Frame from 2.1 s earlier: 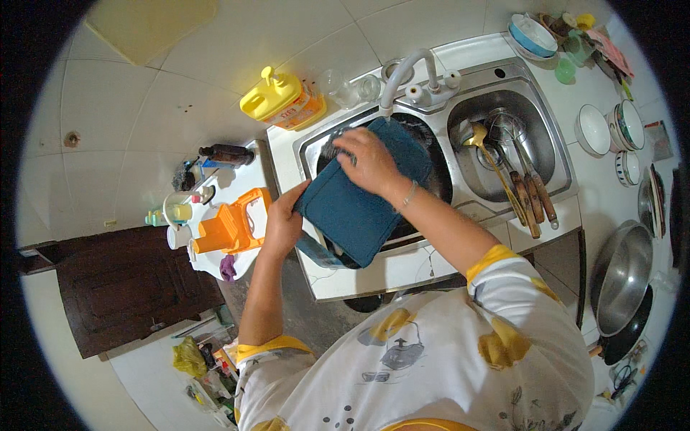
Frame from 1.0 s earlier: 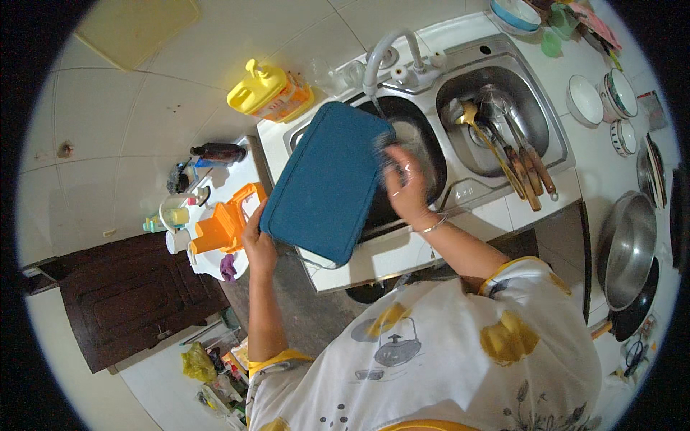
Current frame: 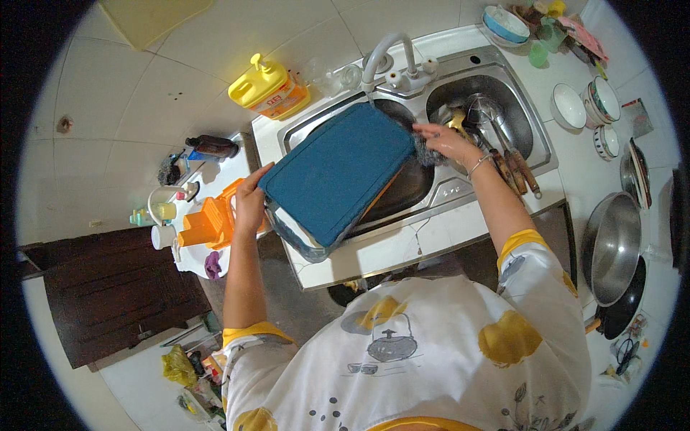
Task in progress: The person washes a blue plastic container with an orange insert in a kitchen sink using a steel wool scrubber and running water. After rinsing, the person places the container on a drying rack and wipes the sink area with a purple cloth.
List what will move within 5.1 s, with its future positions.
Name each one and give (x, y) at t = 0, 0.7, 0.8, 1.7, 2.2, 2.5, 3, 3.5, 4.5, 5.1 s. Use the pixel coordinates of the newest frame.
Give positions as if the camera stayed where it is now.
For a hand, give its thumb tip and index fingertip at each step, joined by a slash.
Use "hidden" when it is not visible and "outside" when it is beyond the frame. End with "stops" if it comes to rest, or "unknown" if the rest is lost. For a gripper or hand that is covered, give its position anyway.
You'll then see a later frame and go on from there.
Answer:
blue plastic container with orange insert: (336, 180) (341, 176) (352, 174) (370, 179) (433, 154) (441, 147) (449, 143) (424, 152) (390, 153) (361, 160)
steel wool scrubber: (427, 151) (441, 156) (453, 162) (479, 153) (544, 202) (546, 202) (556, 209) (547, 195) (480, 202) (463, 185)
left hand: (265, 186)/(272, 165) (255, 178)/(258, 164) (265, 169)/(269, 156) (289, 169)/(294, 162) (334, 128)/(350, 132) (354, 107)/(369, 112) (369, 87)/(381, 93) (360, 104)/(369, 105) (333, 148)/(325, 149) (292, 168)/(278, 154)
right hand: (427, 142)/(416, 124) (429, 126)/(421, 137) (435, 133)/(430, 145) (469, 127)/(456, 132) (532, 154)/(519, 158) (541, 162)/(523, 165) (551, 176)/(534, 177) (537, 189)/(527, 190) (477, 179)/(484, 159) (451, 153)/(459, 147)

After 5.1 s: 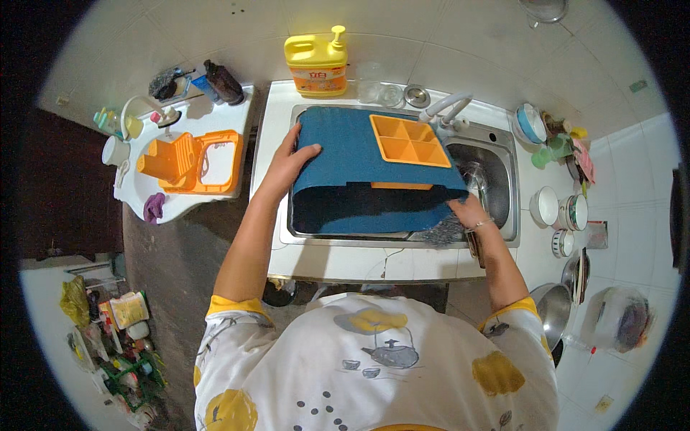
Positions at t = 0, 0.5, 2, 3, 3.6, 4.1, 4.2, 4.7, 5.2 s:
blue plastic container with orange insert: (374, 172) (360, 171) (363, 163) (359, 167) (367, 172) (364, 169) (365, 169) (382, 160) (371, 158)
steel wool scrubber: (442, 232) (401, 217) (393, 144) (369, 150) (422, 168) (404, 149) (403, 136) (437, 187) (443, 180)
left hand: (318, 148)/(301, 126) (331, 137)/(317, 116) (310, 184)/(331, 152) (311, 186)/(327, 152) (353, 174)/(362, 154) (321, 178)/(338, 159) (325, 176)/(341, 159) (332, 167)/(352, 152) (330, 187)/(348, 161)
right hand: (446, 202)/(451, 199) (411, 199)/(417, 206) (395, 154)/(391, 143) (378, 166)/(371, 151) (424, 170)/(423, 159) (410, 161)/(409, 146) (406, 149)/(404, 140) (442, 160)/(430, 171) (433, 143)/(428, 151)

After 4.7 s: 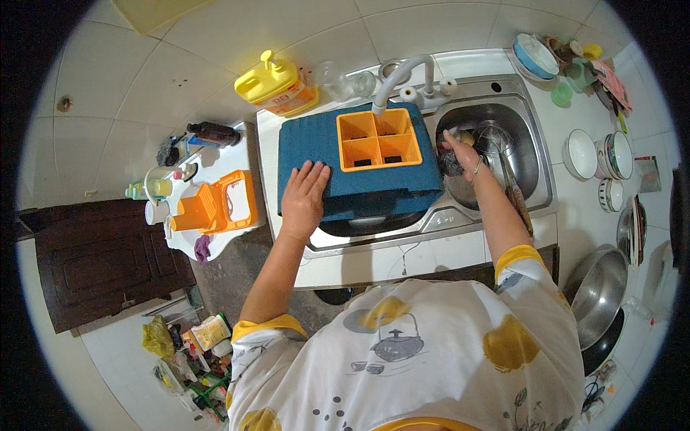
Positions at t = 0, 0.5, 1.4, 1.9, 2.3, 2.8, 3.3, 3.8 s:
blue plastic container with orange insert: (361, 164) (356, 162) (348, 167) (362, 165) (357, 196) (373, 194) (418, 176) (413, 173)
steel wool scrubber: (448, 163) (448, 156) (451, 174) (449, 214) (447, 247) (460, 259) (470, 281) (429, 249)
left hand: (314, 189)/(326, 168) (320, 206)/(325, 178) (271, 207)/(273, 193) (288, 204)/(279, 180) (275, 233)/(277, 204) (275, 200)/(305, 194) (332, 138)/(353, 142) (321, 146)/(344, 149)
right hand: (443, 133)/(439, 145) (419, 122)/(427, 126) (424, 166)/(422, 130) (451, 187)/(451, 168) (445, 221)/(448, 189) (454, 252)/(468, 200) (460, 270)/(488, 233) (433, 233)/(442, 191)

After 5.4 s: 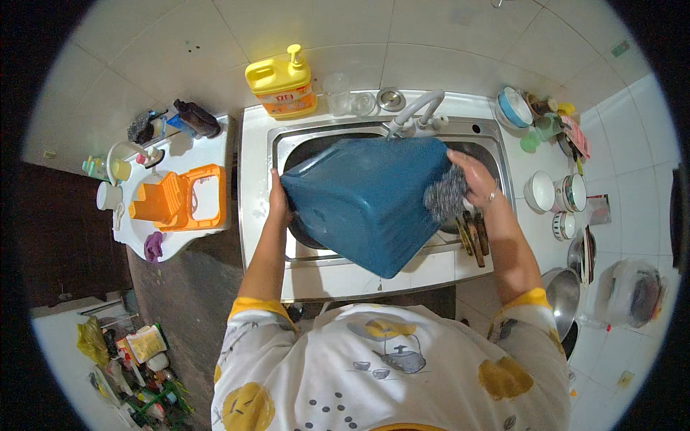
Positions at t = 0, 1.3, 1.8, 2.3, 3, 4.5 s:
blue plastic container with orange insert: (369, 201) (417, 202) (398, 186) (378, 192) (355, 187) (349, 174)
steel wool scrubber: (445, 196) (497, 244) (491, 226) (475, 219) (457, 206) (454, 215)
left hand: (274, 171)/(297, 171) (344, 171)/(363, 175) (307, 146)/(338, 150) (294, 168)/(304, 153) (254, 158)/(266, 144) (266, 213)/(260, 189)
right hand: (450, 153)/(439, 157) (472, 251)/(492, 223) (471, 237)/(490, 206) (460, 222)/(477, 201) (454, 187)/(460, 170) (440, 174)/(431, 163)

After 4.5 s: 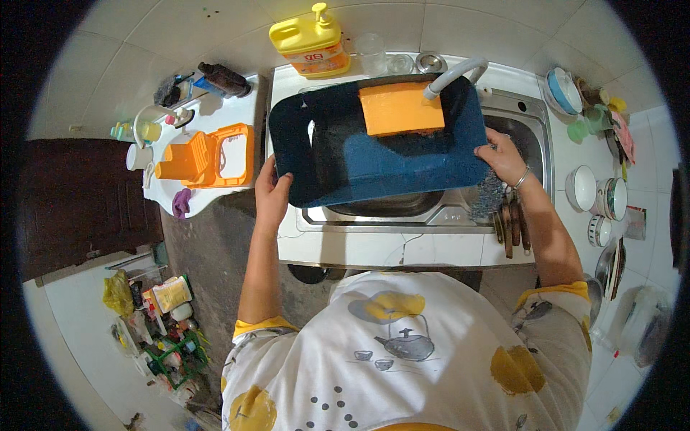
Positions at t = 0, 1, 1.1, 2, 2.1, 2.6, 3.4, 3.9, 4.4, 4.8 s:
blue plastic container with orange insert: (377, 140) (351, 149) (344, 156) (330, 144) (329, 150) (346, 157) (356, 164) (397, 168) (393, 150) (387, 147)
steel wool scrubber: (487, 197) (448, 174) (442, 177) (426, 135) (424, 130) (414, 106) (467, 146) (470, 143) hidden hidden
left hand: (289, 176)/(283, 151) (251, 196)/(259, 177) (229, 181)/(239, 172) (283, 185)/(273, 159) (283, 193)/(270, 165) (301, 208)/(286, 188) (313, 208)/(300, 186) (338, 217)/(349, 190) (412, 161)/(415, 130) (372, 143)/(373, 128)
right hand: (477, 150)/(468, 136) (441, 136)/(437, 134) (435, 137)/(430, 137) (386, 145)/(395, 142) (385, 134)/(395, 136) (425, 85)/(425, 96) (476, 136)/(480, 132) (460, 154)/(455, 154) (471, 126)/(466, 123) (434, 116)/(452, 102)

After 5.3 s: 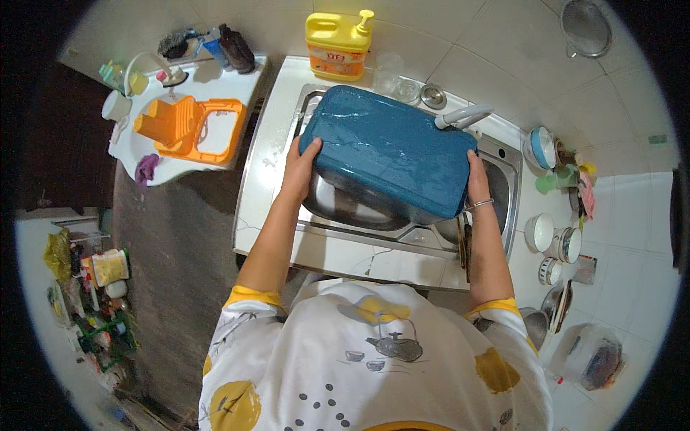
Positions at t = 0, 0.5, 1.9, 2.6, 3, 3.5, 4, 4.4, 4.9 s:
blue plastic container with orange insert: (386, 153) (364, 142) (362, 150) (355, 145) (355, 146) (361, 165) (378, 148) (390, 153) (389, 162)
left hand: (319, 141)/(316, 135) (316, 141)/(297, 119) (284, 136)/(292, 140) (248, 132)/(258, 134) (257, 134)/(270, 139) (275, 167)/(289, 168) (279, 160)/(300, 155) (286, 149)/(306, 144) (291, 148)/(308, 144)
right hand: (470, 149)/(459, 150) (428, 148)/(424, 154) (426, 167)/(421, 176) (433, 176)/(430, 184) (439, 176)/(432, 181) (481, 157)/(463, 140) (520, 166)/(505, 138) (520, 184)/(510, 187) (493, 212)/(487, 204)

